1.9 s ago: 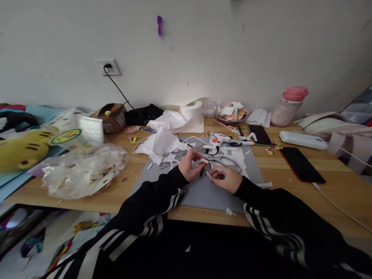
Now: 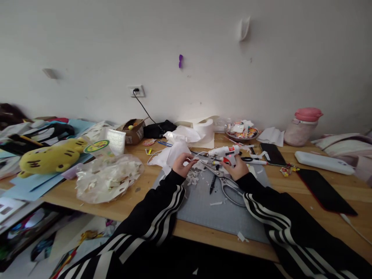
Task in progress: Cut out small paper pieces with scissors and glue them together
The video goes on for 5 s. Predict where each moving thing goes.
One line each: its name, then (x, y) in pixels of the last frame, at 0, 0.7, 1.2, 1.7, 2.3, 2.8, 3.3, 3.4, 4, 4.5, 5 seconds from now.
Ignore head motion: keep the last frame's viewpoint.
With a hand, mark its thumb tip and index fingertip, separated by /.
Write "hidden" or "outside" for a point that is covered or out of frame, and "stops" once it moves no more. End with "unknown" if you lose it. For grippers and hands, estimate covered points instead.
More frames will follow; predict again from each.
small white paper craft piece: (192, 159) (198, 162) (198, 162) (197, 162) (198, 160) (208, 165) (210, 166) stops
left hand: (197, 160)/(193, 160) (200, 163)/(195, 162) (200, 163)/(195, 163) (200, 163)/(195, 163) (201, 162)/(196, 164) (208, 167)/(204, 170) (210, 172)/(208, 170) (211, 173)/(209, 169) (210, 171)/(211, 169) (211, 172)/(212, 171) (210, 174)/(212, 168)
right hand: (220, 161)/(228, 160) (219, 164)/(225, 158) (219, 165)/(224, 159) (221, 165)/(224, 162) (220, 156)/(225, 160) (208, 167)/(212, 168) unknown

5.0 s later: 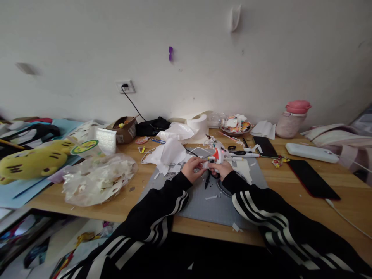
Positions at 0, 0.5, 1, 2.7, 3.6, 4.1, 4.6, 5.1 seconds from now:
small white paper craft piece: (205, 164) (205, 163) (203, 164) (198, 158) (195, 155) stops
left hand: (205, 169)/(207, 163) (205, 167)/(205, 162) (205, 167)/(204, 162) (199, 159)/(196, 162) stops

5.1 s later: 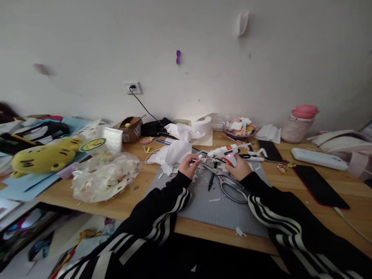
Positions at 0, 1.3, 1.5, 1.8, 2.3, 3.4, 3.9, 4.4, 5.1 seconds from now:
small white paper craft piece: (199, 157) (203, 160) (203, 160) (203, 159) (203, 160) (208, 164) (212, 167) stops
narrow white paper strip: (214, 200) (214, 200) (214, 200) (214, 200) (214, 200) (218, 170) stops
left hand: (201, 160)/(198, 161) (203, 162)/(200, 163) (203, 162)/(199, 163) (203, 161)/(199, 163) (203, 162)/(200, 164) (209, 166)/(206, 169) (213, 171)/(209, 173) stops
right hand: (226, 164)/(227, 162) (230, 159)/(232, 159) (215, 189)/(216, 187) (212, 200)/(212, 200) (215, 199)/(212, 193) (220, 170)/(225, 171) (220, 169)/(224, 169) (219, 171)/(223, 170) (219, 173)/(223, 172)

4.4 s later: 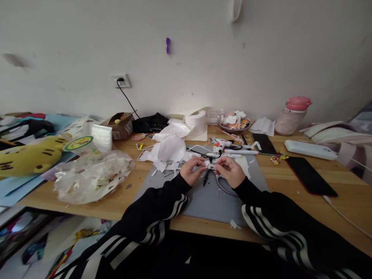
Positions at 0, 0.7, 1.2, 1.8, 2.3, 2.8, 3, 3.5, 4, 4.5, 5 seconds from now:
gray-handled scissors: (220, 178) (220, 178) (220, 178) (220, 178) (217, 171) (217, 171) (217, 171) (218, 175) (219, 174) (216, 168) (217, 165)
small white paper craft piece: (207, 163) (208, 165) (208, 165) (202, 160) (199, 157) (199, 159) (196, 158) (188, 154) stops
left hand: (207, 168)/(204, 169) (207, 168)/(205, 170) (207, 169)/(205, 171) (203, 162)/(198, 164) (200, 159)/(195, 162) (199, 162)/(194, 164) (196, 162)/(192, 164) (189, 157)/(185, 159) (189, 156)/(186, 159) (192, 158)/(189, 160) (189, 156)/(187, 158)
right hand: (213, 166)/(218, 165) (213, 168)/(217, 166) (212, 167)/(216, 167) (218, 161)/(217, 165) (213, 174)/(215, 166) (214, 174)/(215, 171) (214, 174)/(215, 171) (224, 202)/(218, 167) (224, 195)/(220, 166) (217, 172)/(215, 166) (216, 168)/(215, 164)

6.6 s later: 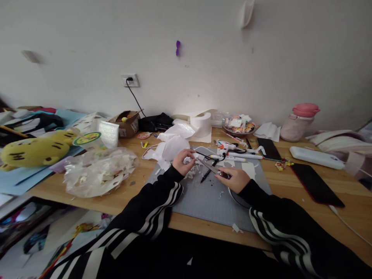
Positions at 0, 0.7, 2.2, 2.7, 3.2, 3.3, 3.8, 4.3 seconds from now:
gray-handled scissors: (217, 171) (217, 171) (216, 176) (218, 177) (222, 179) stops
small white paper craft piece: (195, 156) (196, 156) (192, 152) (208, 166) (213, 171) stops
left hand: (195, 159)/(192, 161) (195, 159)/(194, 161) (192, 154)/(188, 155) (207, 167)/(202, 168) (212, 172)/(207, 174) (213, 174)/(207, 175) (215, 177)/(209, 176) (212, 173)/(207, 174)

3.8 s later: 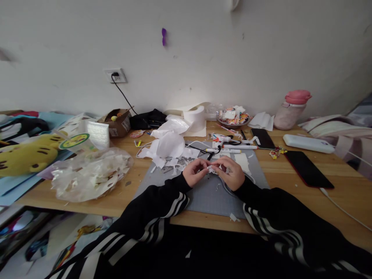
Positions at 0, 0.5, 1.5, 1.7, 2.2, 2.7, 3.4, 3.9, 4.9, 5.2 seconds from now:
small white paper craft piece: (209, 167) (208, 164) (193, 151) (187, 148) (189, 151) (192, 153) (193, 153) (193, 153) (193, 153) (187, 146)
left hand: (210, 170)/(205, 170) (207, 166)/(203, 168) (196, 155)/(191, 157) (187, 150)/(183, 151) (189, 153)/(186, 153) (191, 156)/(188, 156) (192, 157)/(188, 157) (193, 158)/(189, 159) (194, 158)/(190, 156) (188, 151)/(184, 150)
right hand: (213, 166)/(211, 166) (215, 170)/(209, 165) (214, 169)/(216, 165) (212, 174)/(213, 169) (215, 170)/(213, 165) (213, 170)/(210, 165) (212, 170)/(210, 165) (213, 170)/(210, 165) (213, 169)/(211, 164) (215, 168)/(213, 163)

